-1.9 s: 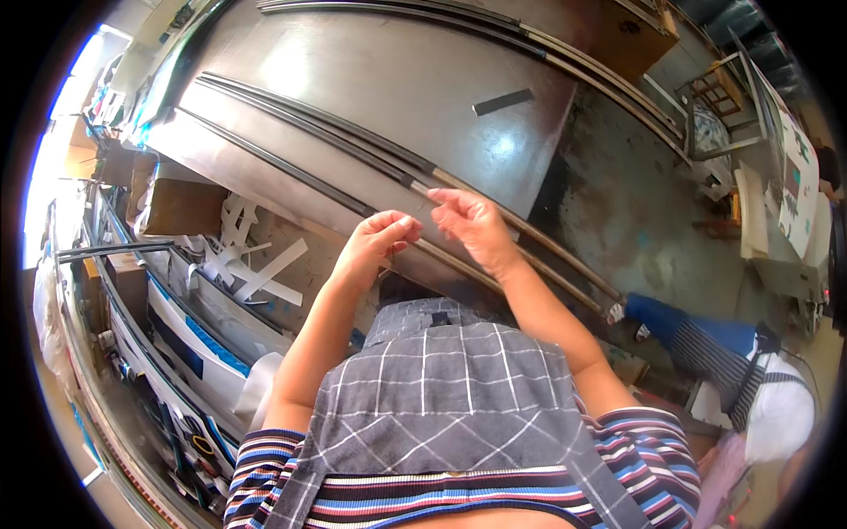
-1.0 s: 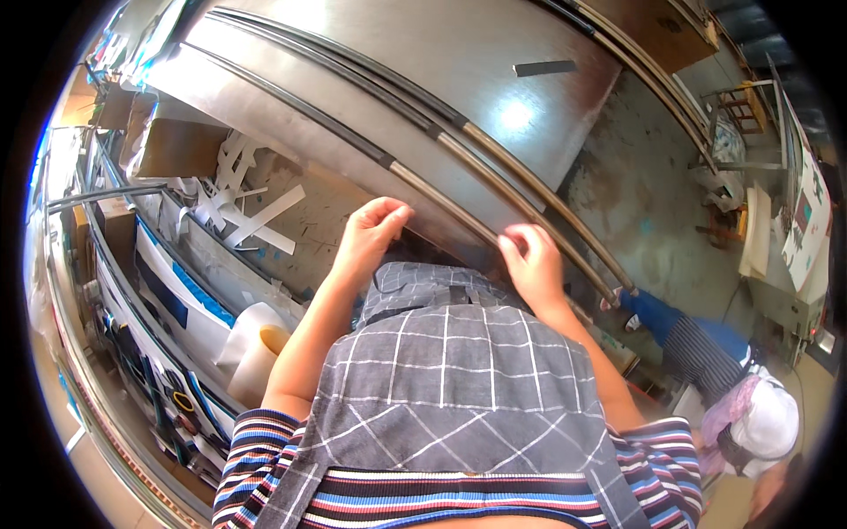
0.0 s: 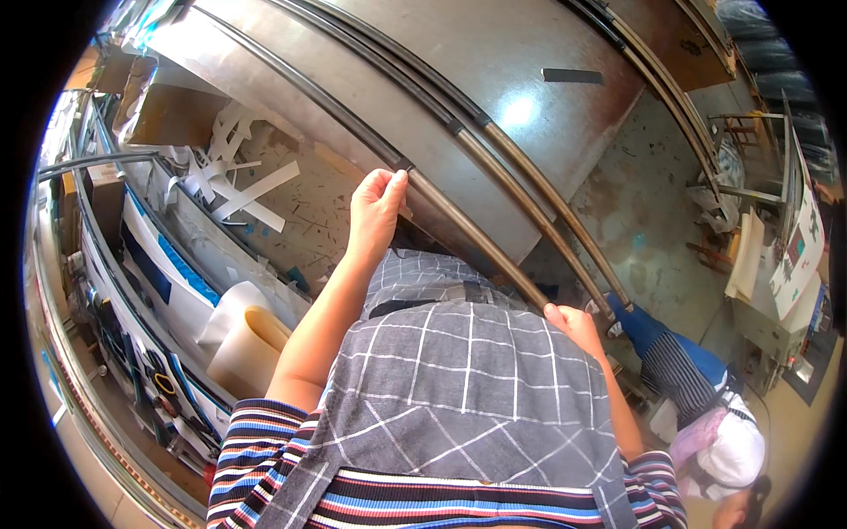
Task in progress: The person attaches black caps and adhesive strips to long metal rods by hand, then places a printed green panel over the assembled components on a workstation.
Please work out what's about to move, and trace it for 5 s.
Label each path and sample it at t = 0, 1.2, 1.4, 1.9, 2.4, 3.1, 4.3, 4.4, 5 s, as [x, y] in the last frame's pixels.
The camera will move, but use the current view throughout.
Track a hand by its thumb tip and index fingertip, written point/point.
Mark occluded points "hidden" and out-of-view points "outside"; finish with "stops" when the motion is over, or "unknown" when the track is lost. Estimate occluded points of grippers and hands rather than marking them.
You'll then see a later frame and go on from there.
long metal rod with black wrap: [384, 149] [386, 198] [381, 197] [377, 204] [373, 205] [382, 205] [386, 232] [387, 235] [385, 228]
thin black tape strand: hidden [417, 251] [420, 242] [431, 234] [429, 239] [433, 233] [433, 251] [437, 247] [436, 242]
left hand: [403, 174]/[403, 190] [397, 231]/[411, 231] [411, 256]/[407, 254] [421, 237]/[427, 228] [408, 243]/[409, 250] [419, 233]/[426, 225] [422, 253]/[421, 255] [431, 248]/[436, 244] [426, 249]/[421, 250]
right hand: [546, 306]/[554, 328] [442, 223]/[455, 255] [444, 218]/[445, 249] [448, 221]/[443, 259] [452, 223]/[450, 265] [455, 231]/[449, 260] [466, 249]/[452, 292] [461, 249]/[456, 291] [470, 242]/[456, 284]

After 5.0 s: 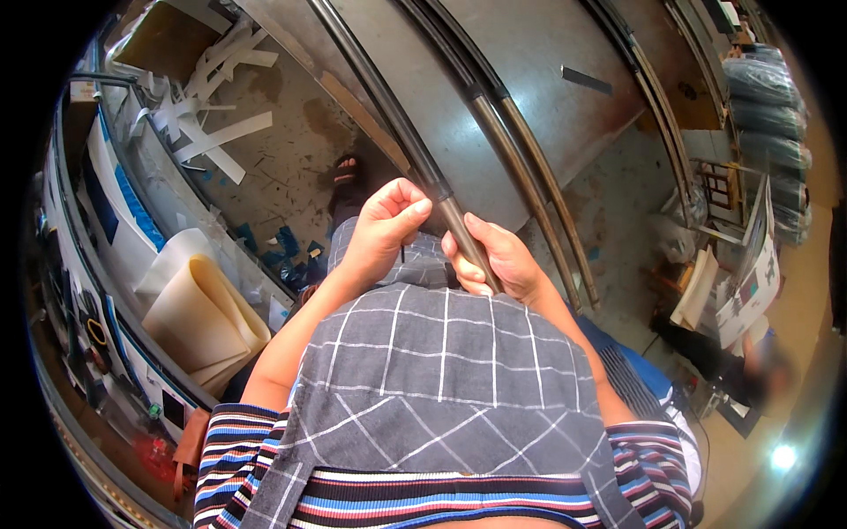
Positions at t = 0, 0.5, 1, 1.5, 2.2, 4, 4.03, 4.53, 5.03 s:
long metal rod with black wrap: [417, 153] [409, 147] [415, 137] [409, 132] [414, 131] [396, 132] [400, 122] [409, 135] [426, 157]
thin black tape strand: [438, 200] [417, 191] [436, 178] [418, 170] hidden hidden hidden hidden hidden
left hand: [426, 205]/[419, 206] [410, 177]/[413, 184] [428, 173]/[432, 178] [402, 177]/[394, 181] [425, 158]/[449, 154] [419, 152]/[432, 127] [427, 150]/[438, 128] [461, 172]/[472, 160] [337, 137]/[347, 133]
right hand: [471, 208]/[448, 250] [455, 208]/[437, 239] [469, 194]/[465, 236] [459, 192]/[443, 226] [469, 187]/[447, 233] [469, 194]/[450, 240] [473, 193]/[452, 238] [520, 269]/[506, 303] [510, 304]/[524, 309]

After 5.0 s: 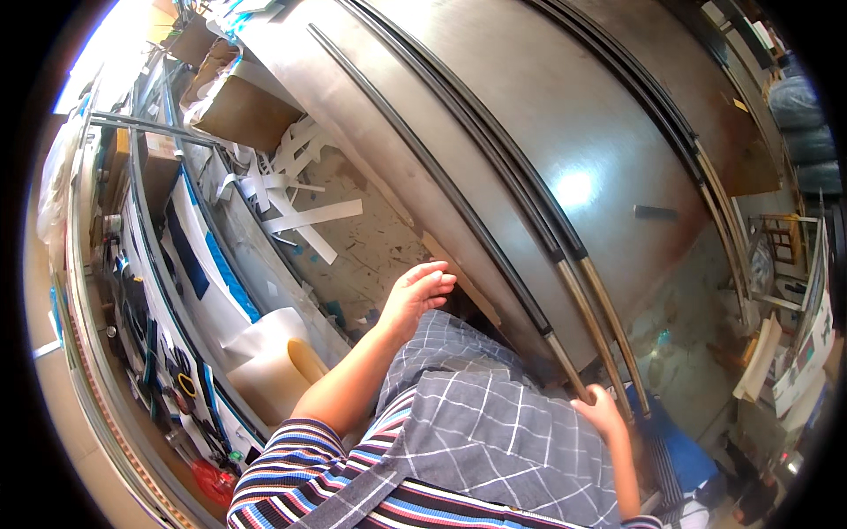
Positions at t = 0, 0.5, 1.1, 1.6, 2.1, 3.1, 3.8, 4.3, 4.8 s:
long metal rod with black wrap: [510, 274] [493, 263] [493, 263] [493, 263] [493, 263] [493, 263] [493, 263] [493, 263] [494, 274]
black adhesive strip with yellow backing: [655, 213] [655, 213] [652, 234] [507, 231] [412, 219] [325, 202] [355, 112] [308, 93] [457, 203]
left hand: [438, 275]/[445, 266] [399, 241]/[407, 233] [368, 241]/[375, 234] [493, 232]/[516, 230] [417, 202]/[449, 198] [321, 177]/[341, 189] [359, 113]/[350, 118] [306, 75]/[301, 85] [437, 206]/[424, 210]
right hand: [573, 403]/[585, 406] [555, 373]/[580, 338] [662, 242]/[664, 232] [504, 246]/[511, 240] [590, 385]/[589, 389] [597, 394]/[591, 401] [597, 413]/[588, 421] [595, 412]/[587, 417] [584, 381]/[574, 391]

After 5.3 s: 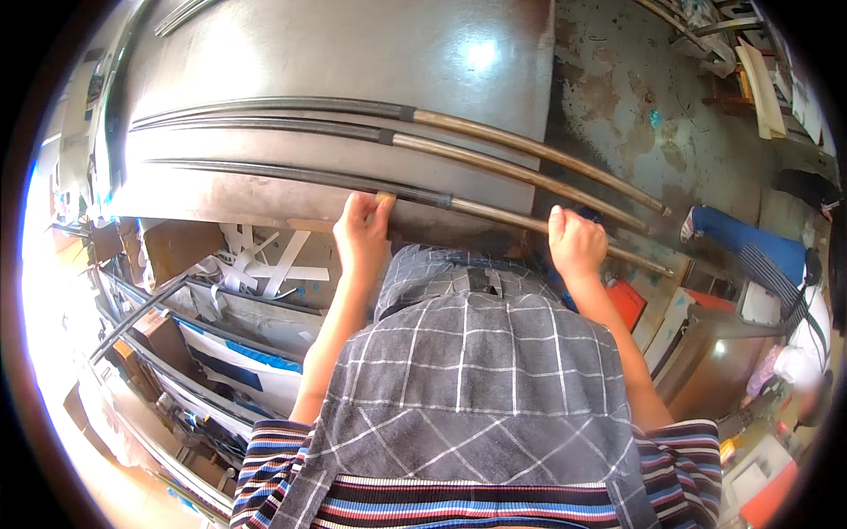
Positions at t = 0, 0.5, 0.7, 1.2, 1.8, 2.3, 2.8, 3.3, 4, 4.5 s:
long metal rod with black wrap: [397, 192] [346, 171] [340, 166] [369, 183] [373, 182] [362, 69] [396, 50] [407, 5] outside outside
long metal rod with black wrap: outside outside outside outside outside outside outside outside outside [372, 157]
black adhesive strip with yellow backing: [385, 198] [357, 208] [373, 170] [339, 209] [341, 218] stops
left hand: [386, 201]/[375, 208] [367, 198]/[358, 207] [379, 173]/[370, 184] [335, 192]/[321, 186] [284, 148]/[271, 143] [279, 37]/[266, 33] [297, 34]/[302, 23] [265, 105]/[281, 87] outside [285, 120]/[298, 116]
right hand: [556, 207]/[562, 227] [502, 182]/[522, 204] [504, 179]/[524, 201] [520, 237]/[551, 231] [567, 247]/[590, 239] [565, 159]/[589, 164] [578, 88]/[598, 90] [571, 46]/[577, 37] [655, 99]/[676, 101] [591, 233]/[605, 231]

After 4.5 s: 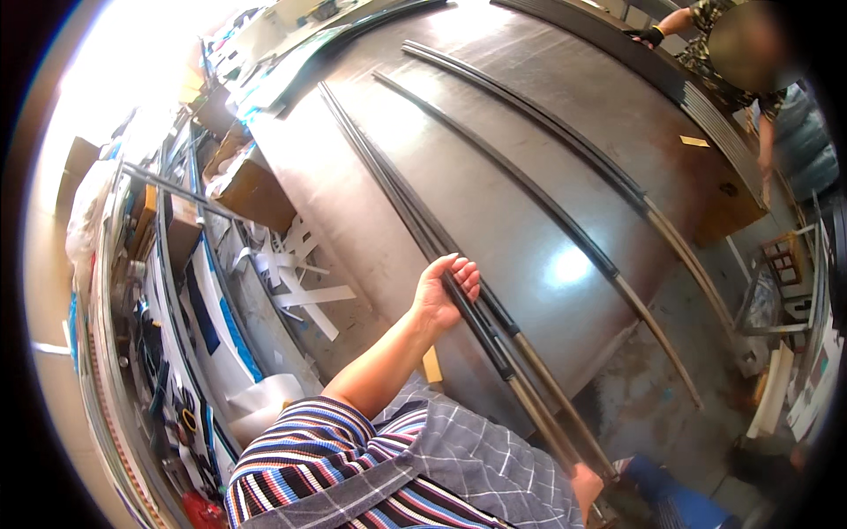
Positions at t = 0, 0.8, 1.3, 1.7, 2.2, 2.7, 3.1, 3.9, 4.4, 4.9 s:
long metal rod with black wrap: [476, 324] [445, 324] [413, 198] stops
black adhesive strip with yellow backing: [431, 364] [435, 357] [406, 387] [202, 352] hidden hidden hidden hidden hidden hidden
black rectangular sheet with white backing: hidden hidden hidden hidden hidden hidden hidden [339, 162] [354, 191] [362, 194]
left hand: [458, 251]/[466, 258] [424, 323]/[417, 306] [404, 360]/[401, 355] [223, 368]/[216, 365] [225, 328]/[217, 323] [309, 135]/[308, 127] [323, 112]/[315, 101] [332, 143]/[334, 140] [362, 138]/[364, 128] [396, 123]/[404, 97]
right hand: [561, 470]/[571, 474] [528, 446]/[547, 448] [543, 445]/[559, 435] [468, 388]/[473, 379] [360, 285]/[366, 283] [342, 172]/[347, 172] [343, 184]/[348, 187] [356, 172]/[361, 179] [358, 205]/[370, 198] [379, 204]/[391, 196]

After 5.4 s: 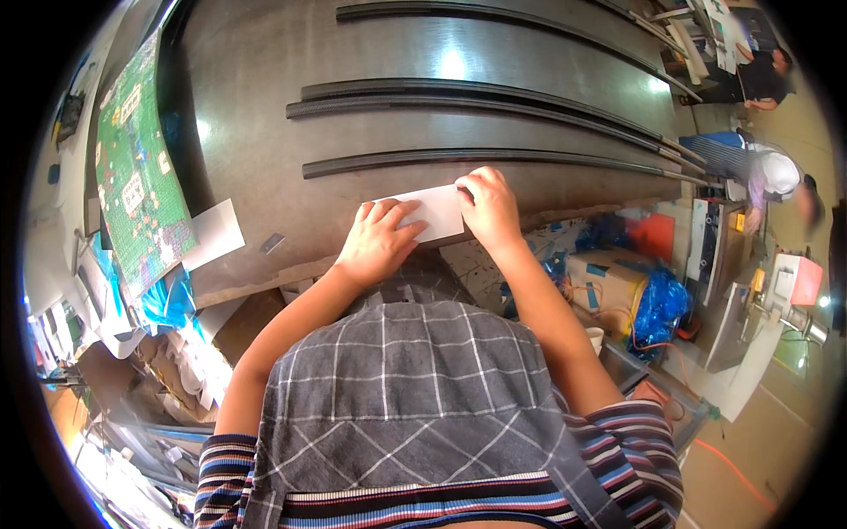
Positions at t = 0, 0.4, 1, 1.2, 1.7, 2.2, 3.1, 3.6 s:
black rectangular sheet with white backing: [426, 214] [423, 212] [417, 214] [416, 212] [411, 210] [409, 215] [412, 205] [407, 210]
left hand: [413, 244]/[423, 224] [413, 242]/[433, 218] [409, 242]/[430, 218] [409, 240]/[432, 216] [415, 234]/[428, 217] [426, 226]/[446, 189] [390, 252]/[399, 203] [395, 276]/[400, 225]
right hand: [462, 192]/[462, 186] [459, 188]/[459, 185] [458, 217]/[457, 205] [460, 192]/[464, 188] [442, 212]/[449, 209] [436, 236]/[441, 236] [417, 235]/[416, 233] [419, 263]/[417, 226]

